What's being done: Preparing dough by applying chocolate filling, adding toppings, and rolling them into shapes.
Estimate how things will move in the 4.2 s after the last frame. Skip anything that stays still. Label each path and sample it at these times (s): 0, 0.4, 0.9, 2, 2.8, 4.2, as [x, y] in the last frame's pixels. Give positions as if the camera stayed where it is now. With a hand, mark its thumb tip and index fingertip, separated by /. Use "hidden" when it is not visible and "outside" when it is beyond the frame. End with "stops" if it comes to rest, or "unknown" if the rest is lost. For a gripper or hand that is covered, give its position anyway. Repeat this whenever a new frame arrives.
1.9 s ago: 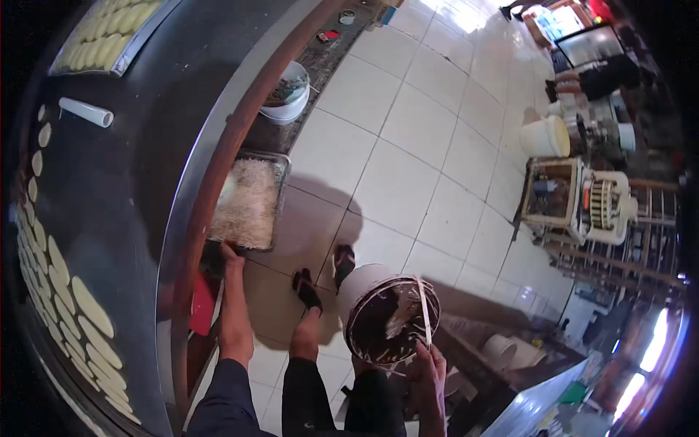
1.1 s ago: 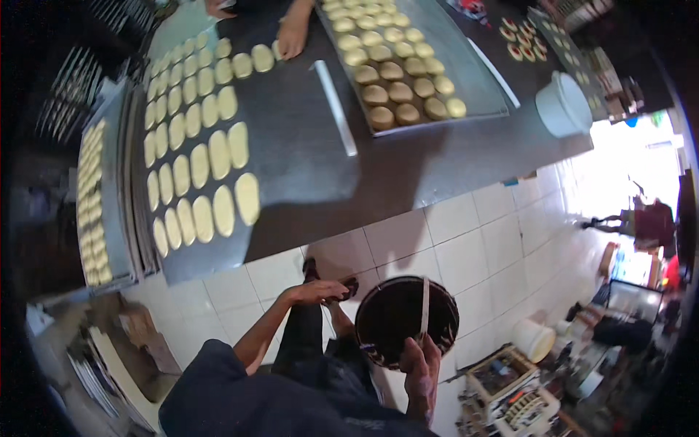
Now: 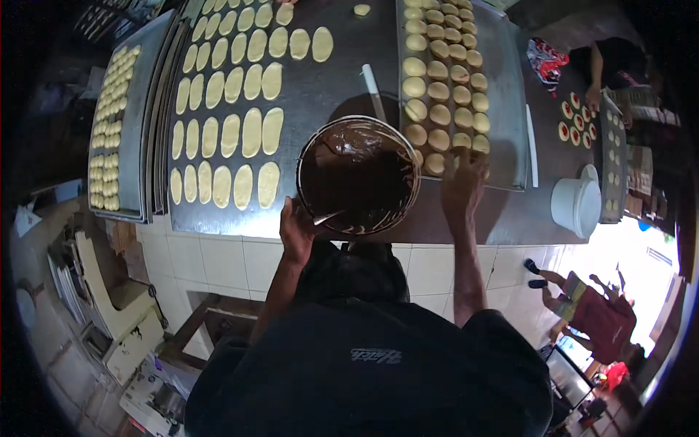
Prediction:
metal spoon: hidden hidden hidden [378, 179] [354, 216] [348, 240]
flat metal spatula: [329, 217] [329, 217] hidden [399, 139] hidden hidden
left hand: [284, 199]/[309, 197] [282, 210]/[307, 205] [273, 205]/[278, 199] [386, 123]/[386, 111] [300, 201]/[310, 187] [292, 201]/[298, 193]
right hand: [438, 162]/[449, 151] [355, 190]/[353, 180] [394, 158]/[396, 151] [415, 189]/[418, 184] [372, 220]/[379, 222] [359, 269]/[359, 255]

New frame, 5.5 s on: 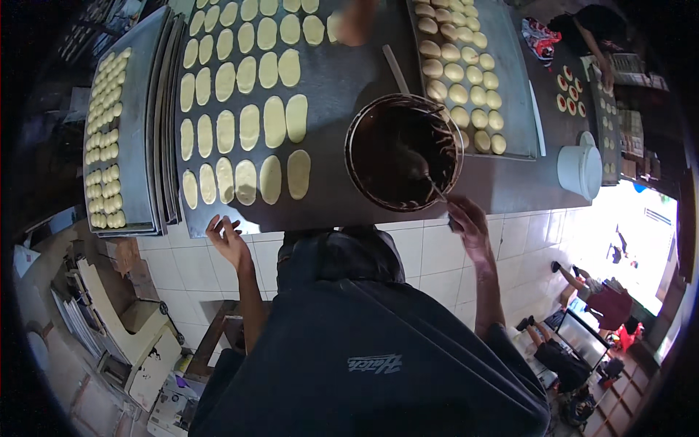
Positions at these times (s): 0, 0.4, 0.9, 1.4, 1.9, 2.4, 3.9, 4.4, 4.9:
metal spoon: [427, 179] [406, 213] [402, 174] [392, 187] [396, 159] [201, 137] [196, 142] [197, 133] [199, 142]
left hand: [229, 217]/[223, 213] [228, 210]/[220, 211] [228, 237]/[229, 237] [236, 233]/[237, 233] [238, 236]/[231, 237] [218, 238]/[214, 240] [224, 235]/[220, 239] stops
right hand: [449, 208]/[440, 200] [425, 227]/[419, 220] [425, 192]/[426, 190] [417, 196]/[410, 198] [435, 188]/[419, 189] [228, 150]/[224, 154] [219, 149]/[211, 143] stops

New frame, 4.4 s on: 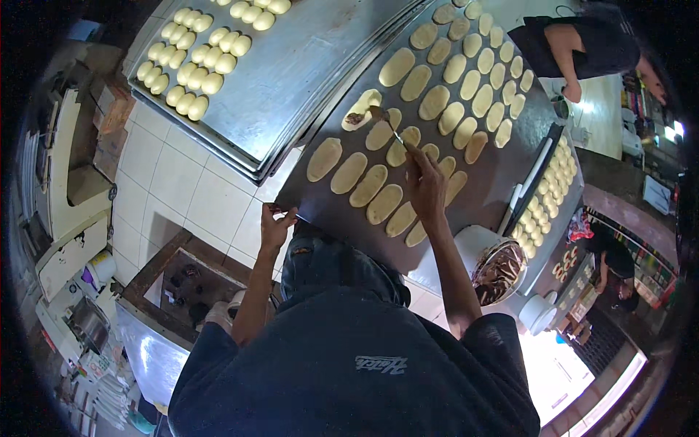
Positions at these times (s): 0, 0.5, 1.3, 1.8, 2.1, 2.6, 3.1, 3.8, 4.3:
metal spoon: [390, 127] [374, 129] [454, 232] [486, 283] [471, 293] [459, 302] [473, 305] [491, 262] [387, 154]
left hand: [295, 211]/[282, 207] [294, 210]/[281, 206] [338, 197]/[326, 191] [440, 259]/[439, 250] [451, 271]/[453, 262] [429, 249]/[428, 239] [425, 238]/[424, 230] [324, 218]/[311, 211] [281, 204]/[272, 206]
right hand: [406, 162]/[405, 148] [398, 159]/[393, 146] [511, 265]/[505, 249] [489, 308]/[488, 302] [479, 306]/[474, 300] [454, 323]/[457, 314] [478, 316]/[477, 312] [490, 291]/[483, 281] [398, 186]/[397, 175]

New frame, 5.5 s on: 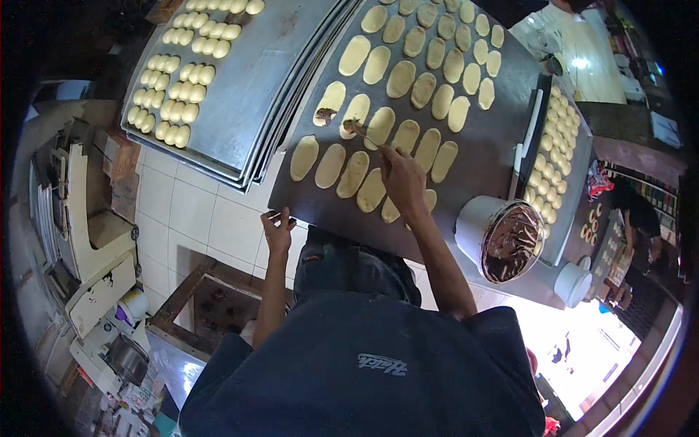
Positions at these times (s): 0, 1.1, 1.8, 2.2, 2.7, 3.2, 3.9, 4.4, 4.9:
metal spoon: [364, 135] [379, 133] [494, 279] [505, 298] [503, 285] [500, 271] [506, 283] [510, 272] [486, 277]
left hand: [284, 209]/[275, 213] [286, 208]/[277, 211] [427, 229]/[424, 222] [442, 233]/[440, 227] [436, 238]/[433, 231] [422, 225]/[419, 220] [444, 236]/[442, 231] [365, 231]/[356, 223] [320, 218]/[307, 216]
right hand: [385, 163]/[383, 151] [409, 167]/[405, 151] [495, 305]/[498, 297] [514, 316]/[515, 309] [516, 277]/[515, 276] [509, 294]/[505, 289] [515, 302]/[515, 299] [521, 278]/[520, 279] [497, 292]/[491, 293]

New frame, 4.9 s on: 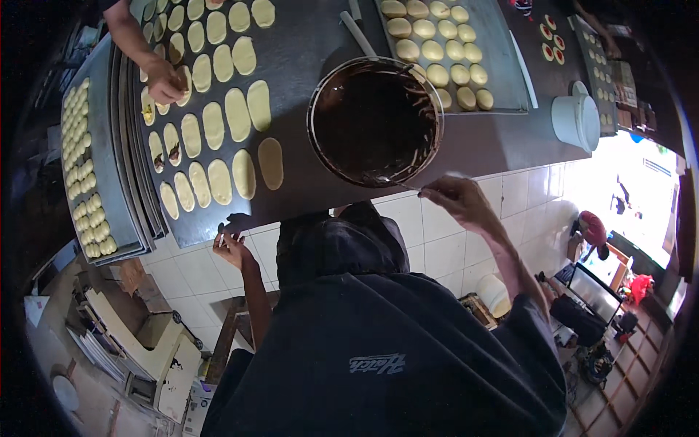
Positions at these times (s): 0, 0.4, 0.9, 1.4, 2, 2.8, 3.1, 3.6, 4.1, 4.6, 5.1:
white bucket of chocolate filling: [375, 122] [375, 122] [375, 122] [375, 122] [375, 122] [375, 122] [356, 117] stops
metal spoon: [398, 184] [269, 158] [211, 153] [289, 102] [366, 142] [431, 135] [417, 144] [391, 160] [418, 171] [389, 134] [368, 130]
left hand: [222, 229]/[219, 233] [200, 245]/[200, 247] [206, 242]/[206, 246] [194, 223]/[185, 225] [311, 177]/[309, 155] [312, 165]/[326, 155] [262, 128]/[285, 119] [281, 177]/[301, 167] [288, 169]/[309, 164] [280, 182]/[297, 174] [266, 228]/[277, 220]
right hand: [427, 194]/[425, 197] [307, 179]/[305, 181] [239, 166]/[233, 155] [309, 147]/[306, 141] [388, 160]/[388, 155] [453, 150]/[453, 145] [419, 160]/[422, 158] [423, 169]/[418, 167] [452, 214]/[447, 197] [428, 128]/[414, 125] [374, 108]/[368, 113]

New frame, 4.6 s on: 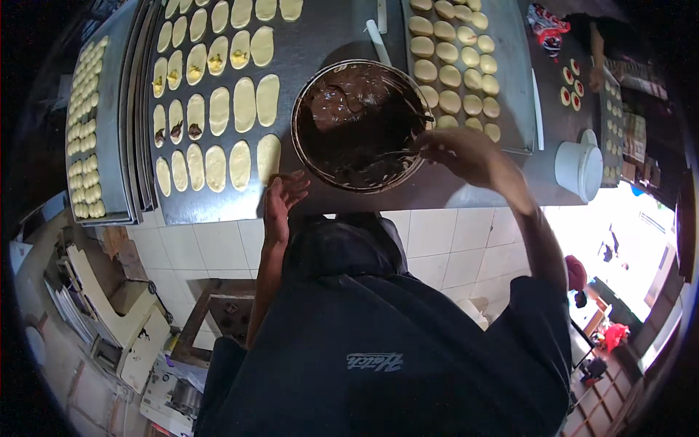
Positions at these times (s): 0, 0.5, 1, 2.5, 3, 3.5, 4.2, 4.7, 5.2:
metal spoon: [391, 154] [372, 145] [386, 146] [374, 163] [396, 180] [370, 177] [258, 126] [259, 128] [264, 131]
left hand: [276, 179]/[295, 174] [254, 221]/[266, 214] [220, 222]/[224, 216] [230, 174]/[231, 166] [303, 182]/[306, 166] [288, 187]/[289, 170] [203, 214]/[193, 222] stops
right hand: [431, 155]/[418, 150] [382, 125]/[375, 128] [427, 122]/[421, 126] [400, 181]/[403, 165] [420, 179]/[423, 182] [391, 186]/[391, 185] [278, 164]/[274, 143] [275, 172]/[269, 145] [279, 180]/[277, 160]

